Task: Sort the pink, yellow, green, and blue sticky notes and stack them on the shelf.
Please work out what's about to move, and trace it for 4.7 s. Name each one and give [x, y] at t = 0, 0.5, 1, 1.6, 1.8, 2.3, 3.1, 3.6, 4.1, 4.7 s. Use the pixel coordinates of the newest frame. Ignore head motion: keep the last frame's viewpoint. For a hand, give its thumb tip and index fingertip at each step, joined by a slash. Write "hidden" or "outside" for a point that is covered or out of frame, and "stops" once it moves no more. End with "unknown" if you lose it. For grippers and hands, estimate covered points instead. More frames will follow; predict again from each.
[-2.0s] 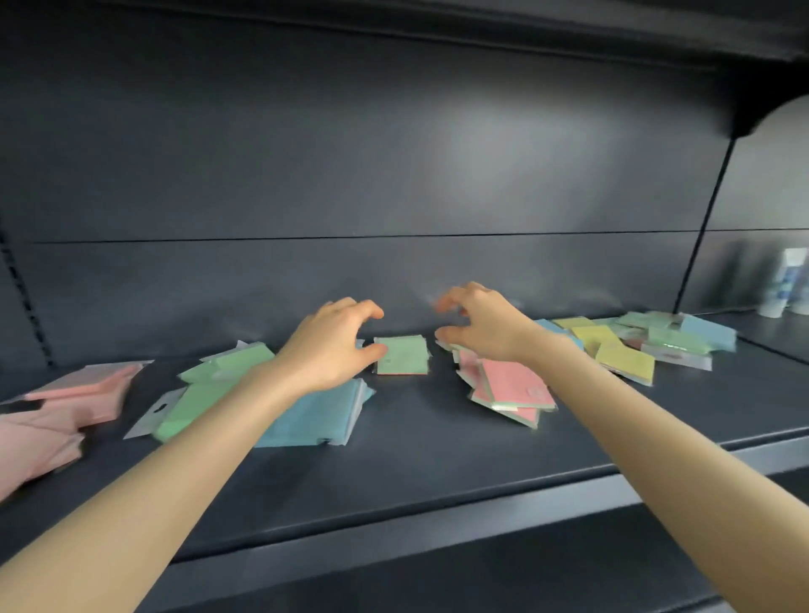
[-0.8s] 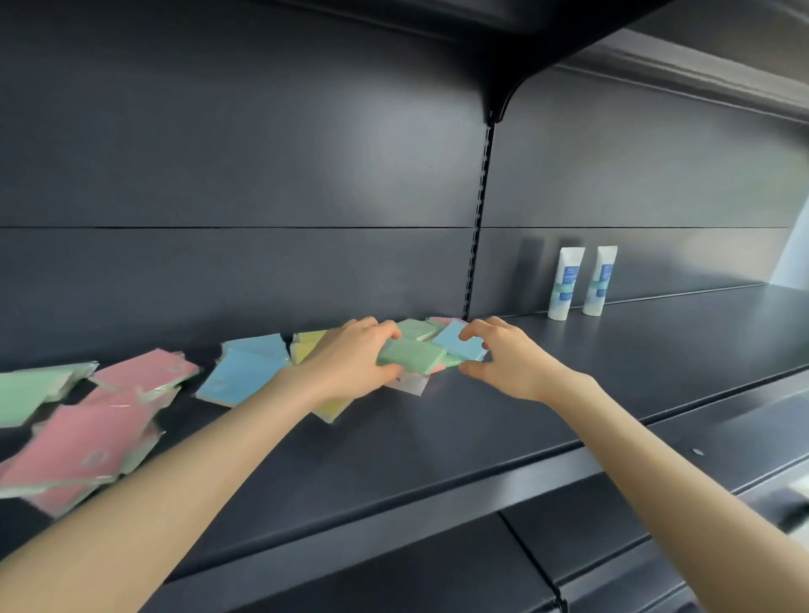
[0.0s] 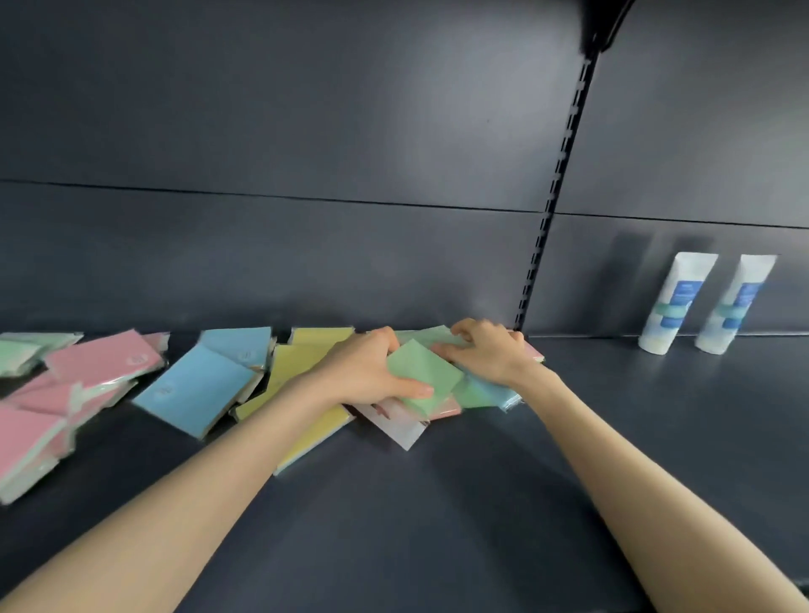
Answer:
green sticky note pack with hang tab: [423, 374] [411, 366] [359, 291] [196, 294] [56, 323] outside outside outside outside outside
green sticky note pad: [432, 340] [458, 336] [458, 300] [350, 302] [234, 321] outside outside stops
left hand: [433, 390]/[401, 363] [421, 376]/[396, 334] [362, 291]/[333, 278] [177, 279]/[160, 264] [12, 303]/outside outside outside outside outside outside
right hand: [431, 340]/[451, 324] [451, 356]/[463, 323] [459, 302]/[474, 273] [350, 295]/[365, 273] [235, 311]/[253, 293] outside outside outside outside outside

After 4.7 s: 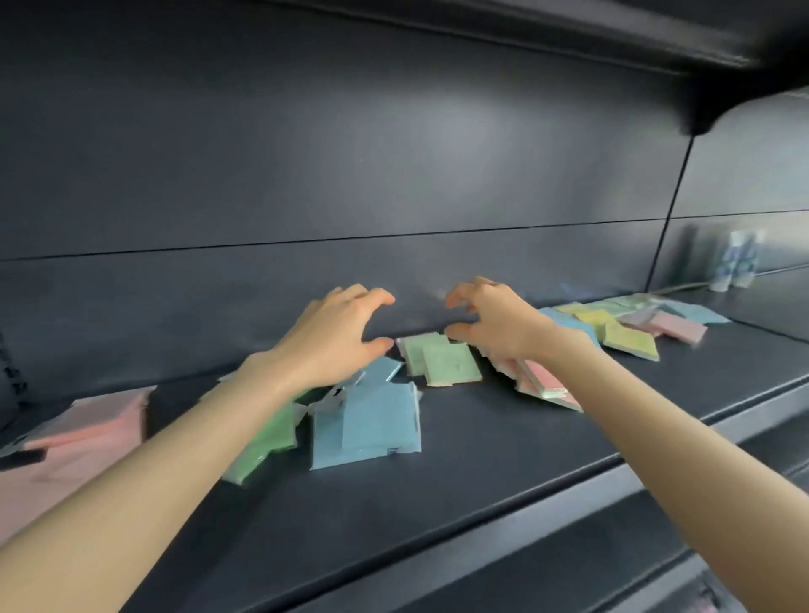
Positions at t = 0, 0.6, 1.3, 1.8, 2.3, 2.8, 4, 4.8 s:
pink sticky note pack: [676, 327] [676, 327] [676, 327] [679, 332] [680, 325] [664, 293] [671, 378] [595, 407]
blue sticky note pack: [694, 312] [694, 312] [694, 312] [703, 314] [713, 307] [710, 287] [762, 351] [675, 368]
left hand: [393, 332]/[394, 292] [695, 348]/[677, 319] [704, 304]/[693, 288] [708, 321]/[668, 315] [715, 324]/[685, 308] [682, 283]/[674, 285] [687, 345]/[668, 351] [600, 385]/[577, 368]
right hand: [444, 327]/[441, 301] [736, 348]/[723, 324] [730, 307]/[717, 292] [703, 315]/[683, 298] [707, 312]/[701, 297] [708, 280]/[700, 273] [738, 315]/[735, 318] [645, 341]/[633, 325]

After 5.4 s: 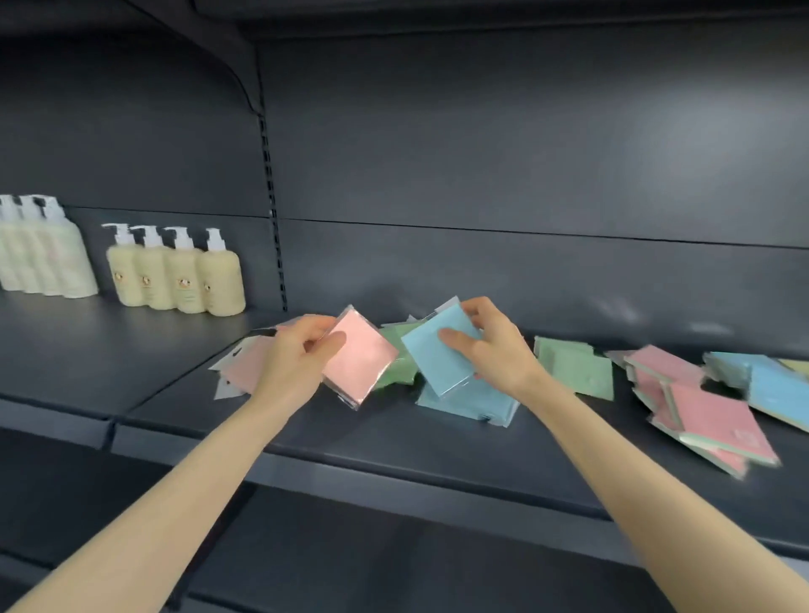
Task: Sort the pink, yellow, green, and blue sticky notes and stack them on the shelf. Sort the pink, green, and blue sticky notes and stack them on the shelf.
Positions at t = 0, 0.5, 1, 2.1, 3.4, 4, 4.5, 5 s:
pink sticky note pack: [355, 356] [295, 315] [299, 331] stops
blue sticky note pack: [445, 348] [380, 309] [390, 307] [476, 375] stops
left hand: [339, 332]/[344, 321] [277, 299]/[273, 288] [378, 295]/[373, 287] [564, 315]/[563, 285] outside outside outside outside
right hand: [443, 325]/[453, 312] [395, 297]/[390, 280] [396, 284]/[403, 277] [621, 325]/[616, 304] outside outside outside outside

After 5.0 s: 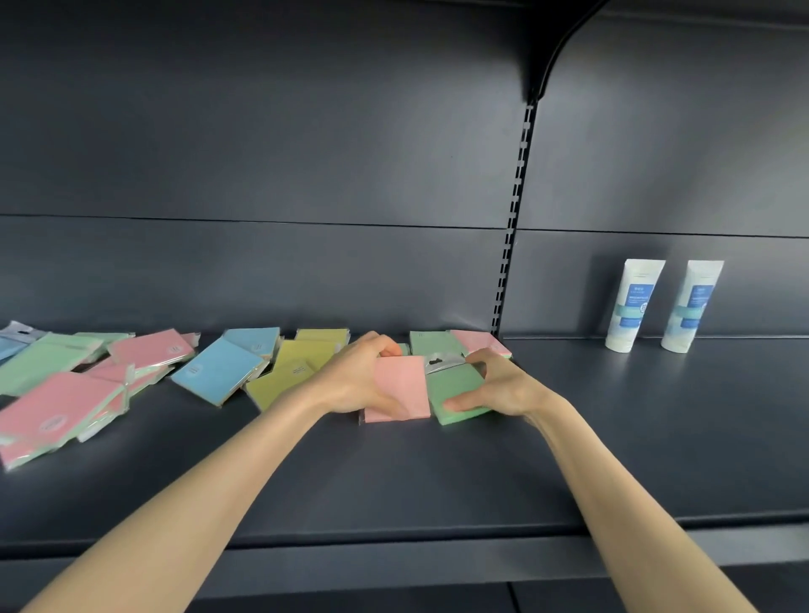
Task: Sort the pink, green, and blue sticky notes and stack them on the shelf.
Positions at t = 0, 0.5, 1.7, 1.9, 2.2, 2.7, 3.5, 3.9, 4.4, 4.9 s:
pink sticky note pack with hang tab: [397, 388] [403, 360] outside outside outside outside outside outside hidden hidden
green sticky note pack with hang tab: [456, 392] [472, 359] [24, 386] outside outside outside outside outside stops
left hand: [410, 410]/[402, 354] [390, 370]/[385, 335] outside outside outside outside outside outside outside outside
right hand: [441, 407]/[462, 364] [460, 369]/[467, 326] [26, 362]/[53, 332] outside outside outside outside outside outside outside/[19, 321]

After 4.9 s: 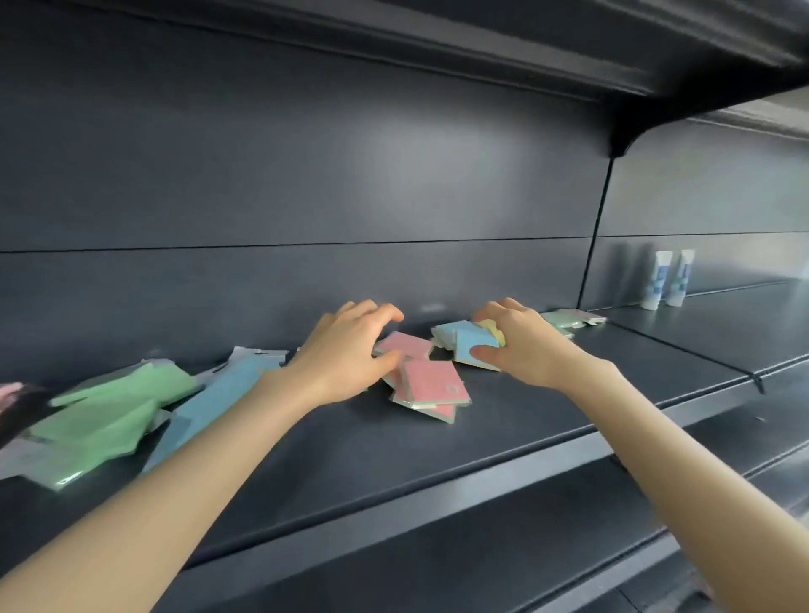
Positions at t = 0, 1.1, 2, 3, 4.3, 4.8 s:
green sticky note pad: [555, 333] [555, 333] [551, 335] [570, 295] [359, 394] [359, 415]
green sticky note pad: [561, 320] [561, 320] [560, 324] [574, 284] [423, 344] [384, 342]
left hand: [405, 342]/[404, 308] [573, 318]/[566, 302] [570, 331]/[539, 327] [568, 288]/[559, 284] [354, 375]/[352, 356] [362, 395]/[351, 370]
right hand: [468, 345]/[470, 313] [603, 316]/[598, 301] [566, 323]/[551, 309] [579, 278]/[579, 276] [420, 321]/[423, 313] [379, 321]/[382, 307]

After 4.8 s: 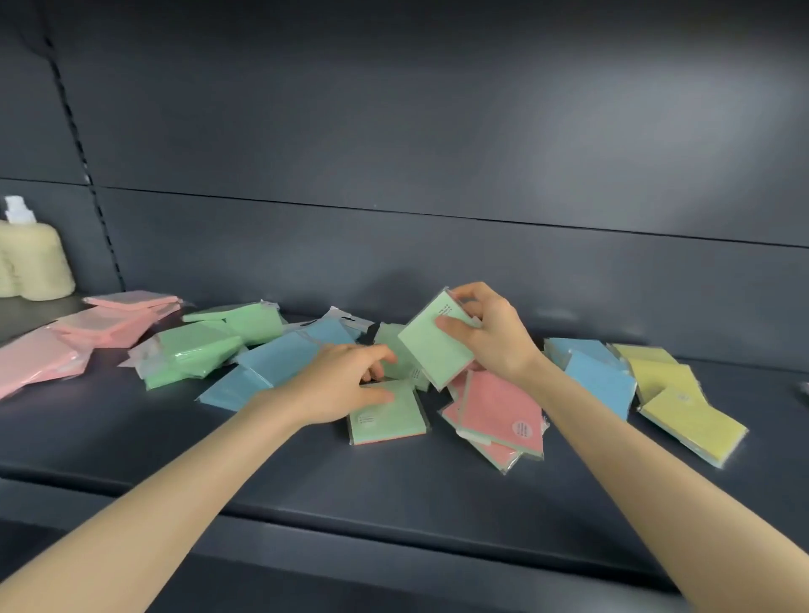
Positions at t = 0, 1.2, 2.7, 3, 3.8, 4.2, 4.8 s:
green sticky note pad: [441, 339] [392, 371] stops
pink sticky note pad: outside outside outside outside [647, 430] [518, 434] [513, 441]
left hand: [396, 391]/[397, 359] [590, 356]/[597, 327] outside outside [612, 431]/[605, 422] [485, 433]/[474, 420] [492, 447]/[477, 432]
right hand: [438, 313]/[447, 297] [672, 370]/[672, 345] outside outside [671, 413]/[673, 396] [536, 423]/[534, 399] [522, 423]/[517, 400]

